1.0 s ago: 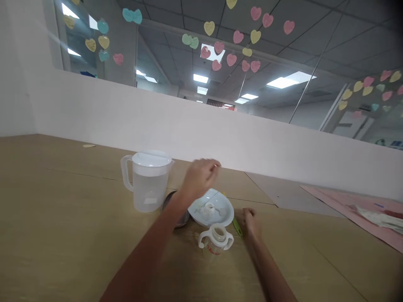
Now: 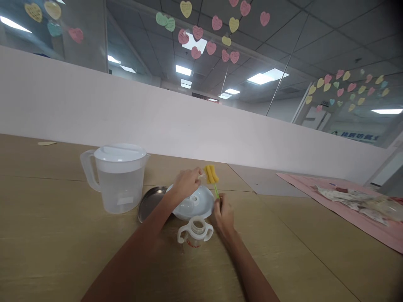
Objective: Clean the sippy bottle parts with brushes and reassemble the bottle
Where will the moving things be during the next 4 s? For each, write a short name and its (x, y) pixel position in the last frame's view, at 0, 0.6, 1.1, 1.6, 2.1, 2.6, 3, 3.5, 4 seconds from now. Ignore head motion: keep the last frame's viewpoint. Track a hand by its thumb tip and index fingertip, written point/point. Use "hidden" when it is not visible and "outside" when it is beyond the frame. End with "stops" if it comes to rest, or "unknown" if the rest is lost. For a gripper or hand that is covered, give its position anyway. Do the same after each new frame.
yellow sponge brush with green handle: (213, 180) (217, 181) (207, 185) (209, 184) (206, 190) (217, 184) (210, 184) stops
clear straw with white weight: (201, 176) (207, 170) (197, 167) (197, 172) (198, 179) (196, 174) (193, 176) (194, 176) (183, 177)
left hand: (198, 180)/(201, 174) (204, 172)/(204, 175) (195, 166)/(194, 172) (194, 169)/(196, 171) (200, 173)/(202, 175) (194, 171)/(196, 173) (193, 172)/(196, 174) (192, 171)/(198, 174) (179, 176)/(180, 177)
right hand: (219, 200)/(217, 198) (221, 201)/(217, 199) (217, 202)/(215, 201) (220, 199)/(217, 194) (219, 204)/(217, 199) (226, 200)/(224, 194) (222, 200)/(220, 195) stops

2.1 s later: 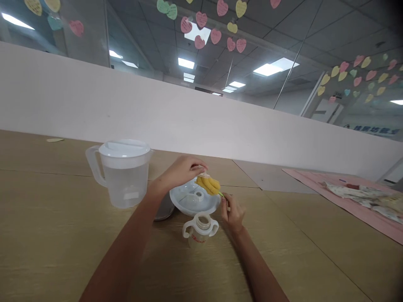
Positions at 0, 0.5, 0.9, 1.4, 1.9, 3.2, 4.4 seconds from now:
yellow sponge brush with green handle: (213, 187) (224, 180) (216, 181) (216, 180) (215, 181) (208, 183) (206, 184)
clear straw with white weight: (203, 174) (200, 169) (198, 172) (198, 172) (187, 173) hidden hidden
left hand: (204, 169)/(207, 171) (198, 167)/(201, 169) (197, 167)/(200, 169) (197, 166)/(202, 169) (183, 171)/(184, 173) (172, 185)/(170, 181) (186, 175)/(193, 171)
right hand: (224, 199)/(222, 195) (231, 196)/(229, 190) (227, 196)/(224, 191) (228, 196)/(225, 191) (227, 196)/(224, 192) (224, 196)/(221, 193) (222, 197)/(219, 194)

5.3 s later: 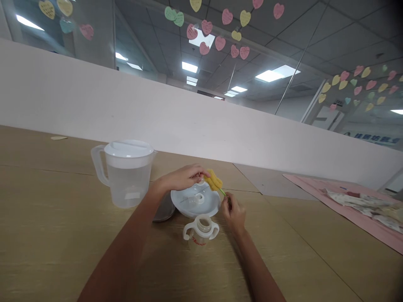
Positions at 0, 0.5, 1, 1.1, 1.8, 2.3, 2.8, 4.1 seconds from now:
left hand: (202, 178)/(209, 177) (202, 174)/(207, 178) (202, 174)/(204, 171) (200, 173)/(203, 171) (202, 174)/(200, 176) (204, 173)/(195, 181) (207, 173)/(195, 184) (210, 173)/(196, 183)

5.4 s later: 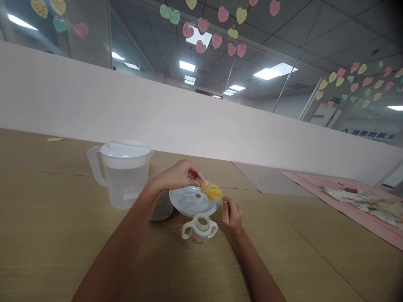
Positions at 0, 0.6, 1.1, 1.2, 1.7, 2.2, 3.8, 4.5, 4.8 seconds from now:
yellow sponge brush with green handle: (215, 194) (215, 193) (215, 192) (215, 192) (218, 191) (213, 188) (216, 184) (220, 186) (226, 185)
white screw collar ring: (198, 197) (198, 197) (198, 197) (198, 197) (198, 197) (198, 197) hidden (205, 190) (212, 180)
clear silicone nipple: (204, 185) (205, 185) (204, 182) (204, 182) (207, 181) (196, 176) (165, 188) (165, 188) hidden
left hand: (201, 186)/(205, 185) (201, 186)/(205, 184) (203, 183)/(201, 185) (204, 183)/(198, 186) (209, 177)/(196, 190) (193, 177)/(188, 179) unknown
right hand: (225, 205)/(221, 201) (226, 204)/(221, 201) (227, 204)/(223, 200) (228, 204)/(224, 199) (229, 204)/(225, 199) (226, 201)/(223, 197) (228, 202)/(224, 195) (230, 203)/(227, 197) (234, 202)/(232, 197)

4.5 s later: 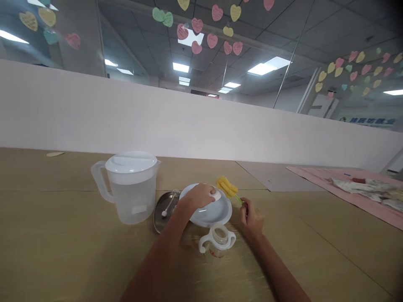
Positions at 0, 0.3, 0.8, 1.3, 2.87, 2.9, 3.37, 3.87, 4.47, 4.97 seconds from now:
yellow sponge brush with green handle: (230, 190) (237, 189) (233, 193) (232, 195) (237, 193) (237, 192) (236, 194) (231, 194) (229, 192) (245, 186)
white screw collar ring: (216, 195) (223, 185) (223, 180) (224, 190) (222, 185) (222, 185) (196, 189) (173, 210) stops
clear dome bottle cap: (201, 214) (201, 214) (201, 214) (201, 214) (201, 214) (201, 214) (201, 214) (201, 214) (208, 196) (216, 173)
left hand: (213, 199)/(214, 197) (222, 191)/(224, 189) (222, 186)/(224, 176) (222, 198)/(224, 183) (220, 192)/(222, 180) (219, 192)/(221, 181) (193, 196)/(196, 188) (178, 213)/(177, 207) (206, 213)/(204, 202) (216, 180)/(215, 163)
right hand: (244, 208)/(240, 202) (247, 206)/(244, 201) (245, 208)/(241, 202) (243, 207)/(240, 201) (248, 209)/(242, 202) (248, 209)/(242, 202) (248, 210)/(242, 203) (245, 210)/(239, 204) (246, 209)/(239, 202) (247, 204)/(246, 194)

